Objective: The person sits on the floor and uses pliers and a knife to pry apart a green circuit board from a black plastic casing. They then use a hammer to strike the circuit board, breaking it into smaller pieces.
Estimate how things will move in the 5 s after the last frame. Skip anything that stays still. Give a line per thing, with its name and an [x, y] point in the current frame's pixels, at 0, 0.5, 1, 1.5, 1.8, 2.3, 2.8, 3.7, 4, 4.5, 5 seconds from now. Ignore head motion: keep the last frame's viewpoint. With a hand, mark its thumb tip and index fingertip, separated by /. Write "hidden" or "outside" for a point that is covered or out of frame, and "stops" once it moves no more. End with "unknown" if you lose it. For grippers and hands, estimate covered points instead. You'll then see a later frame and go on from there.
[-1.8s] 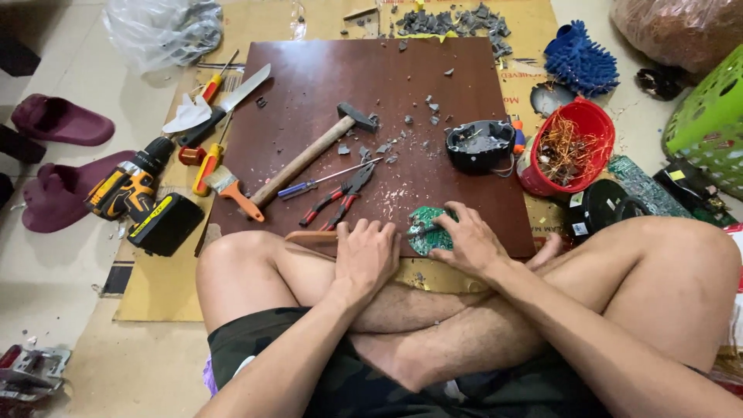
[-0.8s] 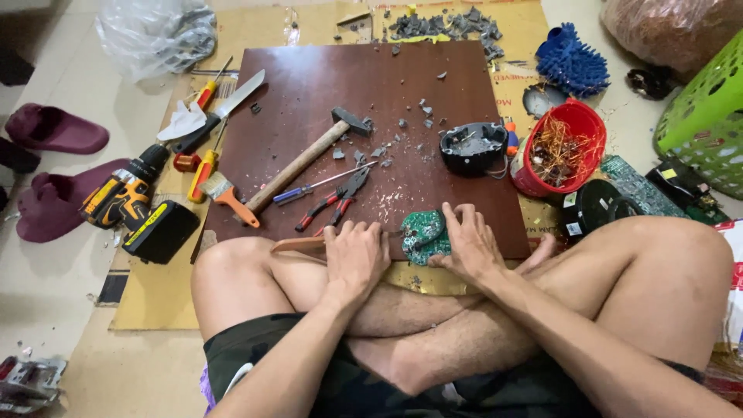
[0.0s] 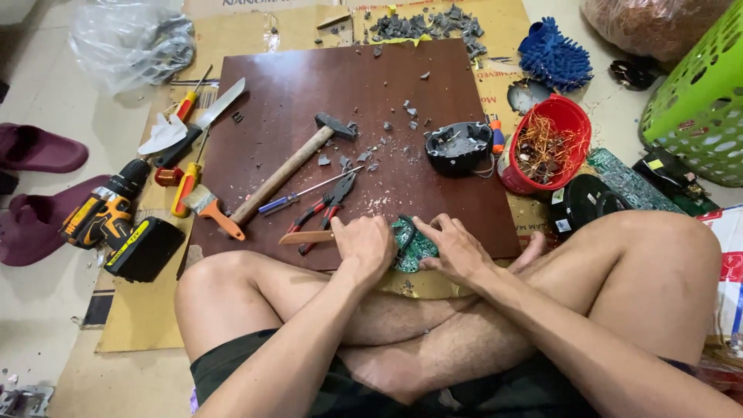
small knife with wooden handle: [340, 235] [343, 226] [344, 222] [329, 236] [342, 232] [350, 256] [332, 244] [334, 265] [338, 273] [343, 272] [346, 278]
round green circuit board: [413, 244] [415, 244] [413, 244] [411, 244] [414, 243] [415, 242] [407, 241] [409, 229] stops
left hand: [382, 235]/[379, 242] [383, 224]/[383, 231] [387, 221]/[386, 229] [383, 226]/[368, 231] [383, 218]/[378, 226] [385, 228]/[383, 241] [374, 223]/[366, 235] [380, 245]/[377, 255] [381, 255]/[374, 258] [384, 255]/[384, 258] [385, 261]/[385, 264]
right hand: [421, 265]/[414, 219] [421, 263]/[413, 218] [421, 263]/[413, 216] [421, 264]/[414, 221] [421, 263]/[414, 221] [417, 263]/[416, 224] [416, 265]/[417, 223] [427, 248]/[410, 220] [420, 248]/[409, 221] stops

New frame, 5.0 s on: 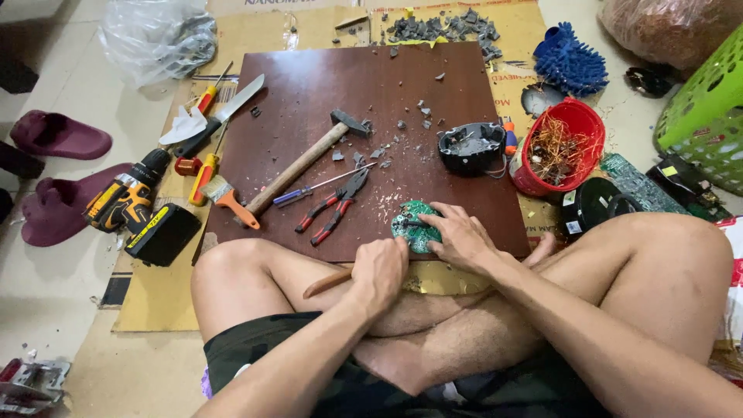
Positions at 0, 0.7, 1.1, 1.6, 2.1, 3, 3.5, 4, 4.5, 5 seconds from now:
small knife with wooden handle: [355, 269] [358, 291] [360, 289] [354, 286] [354, 285] [357, 287] [364, 286] [366, 285] [369, 282] [374, 276]
round green circuit board: [417, 226] [416, 226] [417, 226] [417, 227] [418, 226] [417, 225] [430, 232] stops
left hand: [394, 254]/[393, 258] [401, 249]/[389, 259] [398, 254]/[396, 258] [403, 255]/[395, 262] [404, 251]/[393, 260] [400, 245]/[388, 252] [405, 250]/[391, 257] [402, 238]/[390, 240] [405, 238]/[400, 247] [412, 246]/[409, 258]
right hand: [429, 244]/[420, 218] [428, 244]/[419, 218] [429, 243]/[418, 218] [430, 243]/[418, 217] [430, 243]/[419, 217] [425, 242]/[418, 217] [416, 249]/[452, 208] [419, 241]/[451, 226] stops

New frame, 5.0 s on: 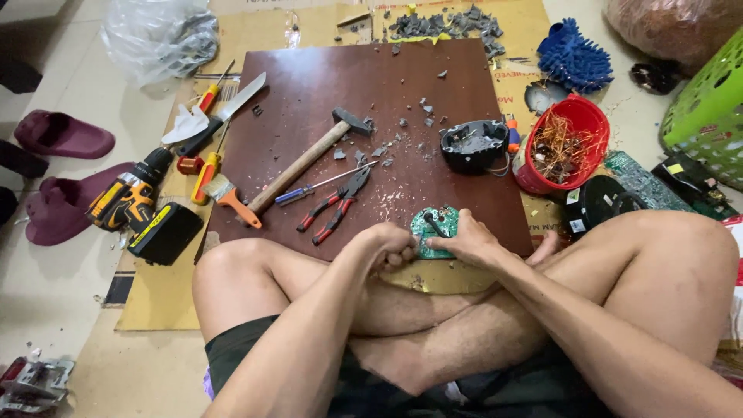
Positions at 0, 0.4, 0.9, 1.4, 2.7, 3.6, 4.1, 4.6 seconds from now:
left hand: [416, 243]/[412, 255] [420, 234]/[410, 237] [409, 239]/[405, 245] [415, 250]/[401, 255] [416, 243]/[398, 250] [401, 239]/[400, 250] [409, 240]/[402, 247] [398, 238]/[399, 248]

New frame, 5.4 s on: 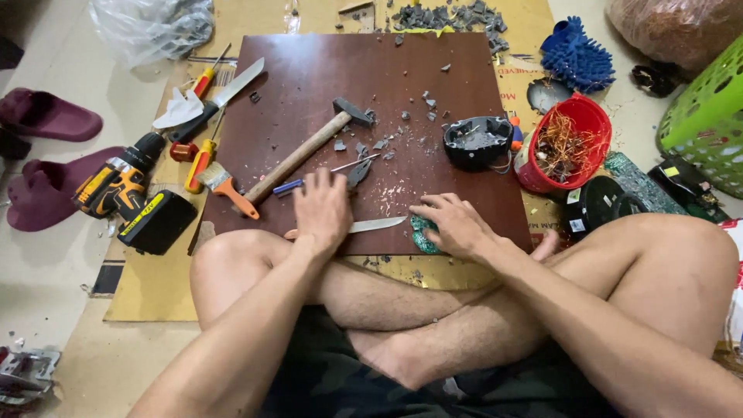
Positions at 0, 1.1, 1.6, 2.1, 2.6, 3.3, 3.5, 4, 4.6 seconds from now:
round green circuit board: [432, 231] [429, 242] [426, 242] [429, 243] [432, 238] [435, 244] [430, 245] stops
red and black pliers: [341, 193] [376, 232] [383, 230] [391, 231] [406, 255] [374, 242] [367, 243] [369, 243] [382, 242]
left hand: [347, 208]/[341, 193] [374, 233]/[370, 230] [384, 235]/[379, 216] [390, 238]/[379, 230] [428, 257]/[413, 272] [378, 237]/[372, 235] [367, 243]/[359, 238] [369, 243]/[359, 238] [387, 244]/[380, 228]
right hand: [426, 230]/[411, 207] [432, 228]/[430, 212] [435, 230]/[432, 215] [434, 231]/[432, 213] [440, 235]/[440, 217] [437, 226]/[437, 212] [428, 226]/[428, 221] [426, 239]/[426, 227] [430, 253]/[444, 228]

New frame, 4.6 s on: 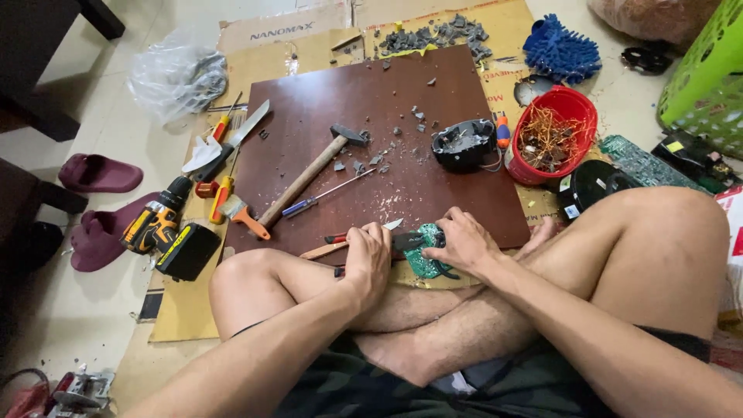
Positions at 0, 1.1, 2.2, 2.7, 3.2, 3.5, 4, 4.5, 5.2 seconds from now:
round green circuit board: [427, 251] [426, 242] [424, 249] [423, 251] [424, 248] [426, 246] [436, 254] [454, 231] [457, 234]
red and black pliers: [376, 246] [412, 269] [373, 251] [371, 255] [373, 244] [385, 253] [394, 256] [410, 246] [409, 240]
left hand: [380, 247]/[374, 234] [449, 256]/[421, 295] [377, 250]/[371, 247] [373, 252]/[365, 248] [377, 243]/[367, 235] [398, 255]/[383, 247] [399, 257]/[391, 237] [412, 256]/[408, 242] [399, 247]/[401, 225]
right hand: [425, 254]/[438, 228] [436, 254]/[440, 225] [425, 253]/[418, 231] [422, 256]/[422, 230] [424, 257]/[429, 210] [424, 257]/[441, 218] [432, 263]/[456, 225] [459, 183]/[436, 214] [450, 196]/[442, 220]

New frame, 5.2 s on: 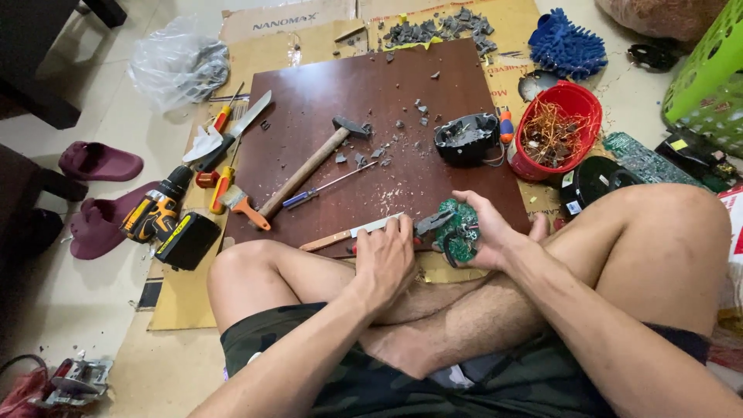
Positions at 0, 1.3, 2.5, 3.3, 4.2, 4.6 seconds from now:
round green circuit board: [457, 230] [459, 253] [452, 248] [454, 230] [442, 228] [443, 229]
red and black pliers: [409, 236] [403, 231] [411, 254] [378, 229] [387, 224] [387, 224]
blue-handled screwdriver: [329, 183] [329, 183] [329, 183] [329, 183] [329, 183] [325, 201]
left hand: [398, 242]/[401, 220] [403, 236]/[406, 219] [410, 256]/[405, 264] [383, 239]/[374, 226] [348, 223]/[338, 221] [313, 215]/[306, 203]
right hand: [451, 192]/[442, 216] [455, 204]/[431, 244] [438, 196]/[425, 233] [458, 187]/[436, 211] [444, 216]/[445, 212] [445, 216]/[446, 211]

